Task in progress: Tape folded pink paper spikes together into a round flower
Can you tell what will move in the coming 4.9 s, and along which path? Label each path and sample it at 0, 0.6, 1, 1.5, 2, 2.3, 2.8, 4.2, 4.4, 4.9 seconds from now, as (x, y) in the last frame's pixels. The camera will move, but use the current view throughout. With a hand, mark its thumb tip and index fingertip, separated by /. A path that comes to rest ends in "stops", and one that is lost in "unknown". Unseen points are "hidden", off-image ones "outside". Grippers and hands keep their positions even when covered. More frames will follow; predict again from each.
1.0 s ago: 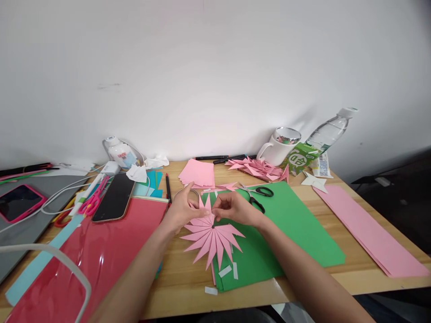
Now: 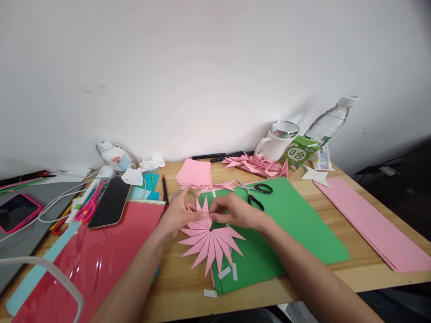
white tape backing strip: hidden hidden hidden hidden hidden hidden hidden (236, 187) (253, 207) (252, 226)
left hand: (213, 216)/(190, 188) (213, 220)/(192, 189) (213, 219)/(192, 189) (212, 219)/(193, 190) (212, 219)/(193, 190) (212, 218)/(193, 190) (207, 214)/(190, 190) (202, 204)/(181, 179) (204, 208)/(185, 181) (205, 209)/(184, 180)
right hand: (213, 217)/(214, 219) (214, 222)/(216, 223) (216, 218)/(217, 225) (211, 221)/(213, 226) (211, 222)/(213, 226) (211, 221)/(213, 227) (209, 215)/(213, 222) (237, 181)/(237, 182) (252, 171)/(246, 186) (224, 187)/(225, 186)

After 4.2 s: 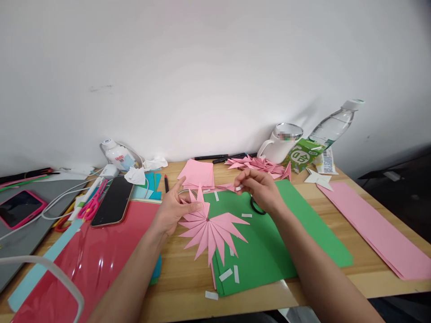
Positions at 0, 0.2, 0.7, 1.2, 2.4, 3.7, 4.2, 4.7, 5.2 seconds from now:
folded pink paper spike: (229, 187) (229, 187) (229, 186) (227, 188) (216, 205) (216, 205) (213, 207) stops
white tape backing strip: (239, 188) (257, 208) (255, 228) (255, 228) (255, 228) (255, 228) hidden hidden hidden
right hand: (240, 182)/(240, 183) (256, 172)/(249, 187) (227, 188)/(227, 187) (228, 183)/(226, 190) (215, 203)/(217, 204) (215, 202)/(220, 205) (213, 203)/(218, 208) (210, 206)/(218, 209) (210, 206)/(217, 208)

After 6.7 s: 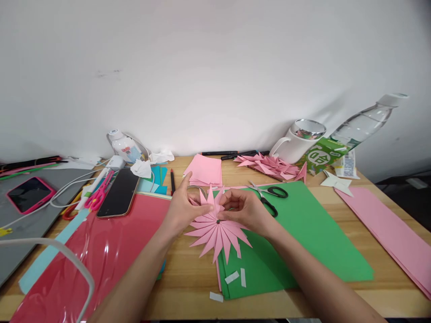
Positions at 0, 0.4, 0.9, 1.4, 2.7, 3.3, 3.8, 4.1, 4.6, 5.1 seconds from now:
pink paper spike flower: (218, 225) (219, 223) (219, 212) (222, 203) (220, 203) (218, 206) (218, 206) (218, 206) (217, 203) (216, 202)
piece of white double-sided tape: hidden hidden (187, 166) (193, 209) (201, 200) (202, 192) (203, 191) (203, 190) (197, 189) (197, 191)
left hand: (218, 206)/(191, 173) (217, 205)/(193, 175) (217, 207)/(196, 165) (211, 223)/(212, 211) (209, 218)/(217, 204) (206, 216)/(215, 198) (209, 215)/(221, 207) (209, 215)/(220, 207) (206, 212)/(214, 196) (204, 213)/(214, 197)
right hand: (217, 220)/(222, 207) (216, 219)/(227, 206) (221, 208)/(228, 205) (234, 215)/(227, 214) (240, 213)/(221, 208) (239, 213)/(225, 211) (239, 211)/(228, 215) (238, 210)/(228, 214) (231, 210)/(221, 202) (234, 210)/(222, 205)

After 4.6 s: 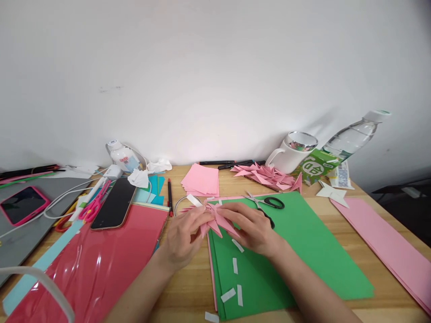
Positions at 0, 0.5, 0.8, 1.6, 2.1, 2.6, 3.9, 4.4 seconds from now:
pink paper spike flower: (213, 215) (212, 215) (213, 214) (215, 219) (208, 214) (224, 214) (218, 252) (219, 269)
folded pink paper spike: hidden hidden hidden hidden hidden (229, 191) (216, 225) (220, 239)
piece of white double-sided tape: (194, 201) (194, 203) (192, 203) (198, 211) (182, 183) hidden (214, 200) (220, 208)
left hand: (203, 225)/(210, 209) (201, 226)/(209, 211) (199, 226)/(203, 210) (205, 231)/(220, 220) (211, 215)/(189, 187) (196, 203)/(173, 177) (214, 229)/(210, 196) (217, 240)/(219, 203)
right hand: (228, 223)/(218, 214) (231, 223)/(218, 218) (234, 223)/(219, 221) (225, 225)/(214, 222) (215, 217)/(213, 213) (225, 207)/(229, 202) (223, 204)/(221, 210) (218, 213)/(220, 209)

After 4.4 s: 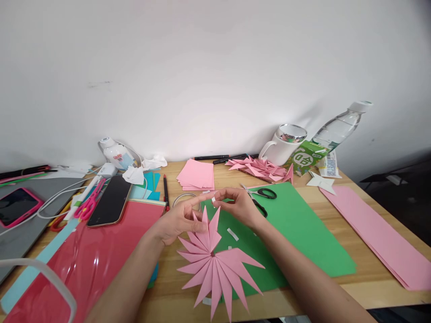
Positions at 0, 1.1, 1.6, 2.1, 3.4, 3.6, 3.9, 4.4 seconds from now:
pink paper spike flower: (213, 257) (211, 245) (211, 246) (211, 246) (211, 244) (212, 242) (212, 240) (202, 217)
folded pink paper spike: (215, 230) (204, 220) (203, 220) (204, 220) (203, 217) (203, 216) (203, 213) hidden
piece of white double-sided tape: (215, 201) (213, 224) (209, 225) (209, 224) (209, 228) (209, 226) (210, 223) hidden
left hand: (212, 230)/(214, 196) (208, 229)/(201, 198) (206, 230)/(202, 195) (207, 229)/(201, 195) (206, 228)/(200, 192) (206, 225)/(197, 190) (208, 223)/(196, 188) (208, 215)/(193, 171)
right hand: (212, 205)/(214, 201) (210, 220)/(215, 221) (207, 225)/(211, 224) (208, 226)/(211, 225) (205, 225)/(210, 221) (205, 225)/(210, 219) (207, 223)/(211, 218) (217, 216)/(209, 216)

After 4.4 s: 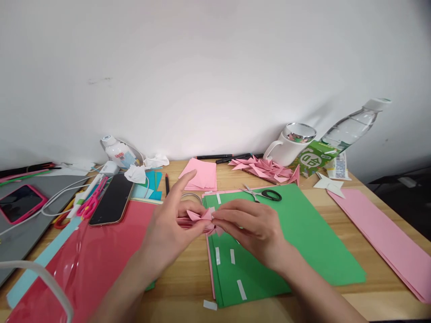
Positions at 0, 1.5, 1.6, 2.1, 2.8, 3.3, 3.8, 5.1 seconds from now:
pink paper spike flower: (204, 221) (217, 209) (216, 209) (217, 213) (211, 221) (219, 239) (216, 246) (214, 252)
folded pink paper spike: hidden hidden hidden hidden hidden (208, 211) (210, 220) (209, 225)
left hand: (210, 218)/(195, 172) (216, 256)/(238, 242) (217, 255)/(235, 245) (226, 266)/(235, 256) (213, 226)/(204, 191) (216, 222)/(207, 196) (216, 227)/(209, 203) (214, 232)/(208, 205)
right hand: (219, 220)/(211, 220) (232, 223)/(239, 233) (232, 223)/(241, 234) (232, 222)/(244, 227) (228, 220)/(228, 226) (219, 219)/(215, 223) (215, 230)/(213, 233) (218, 231)/(215, 238)

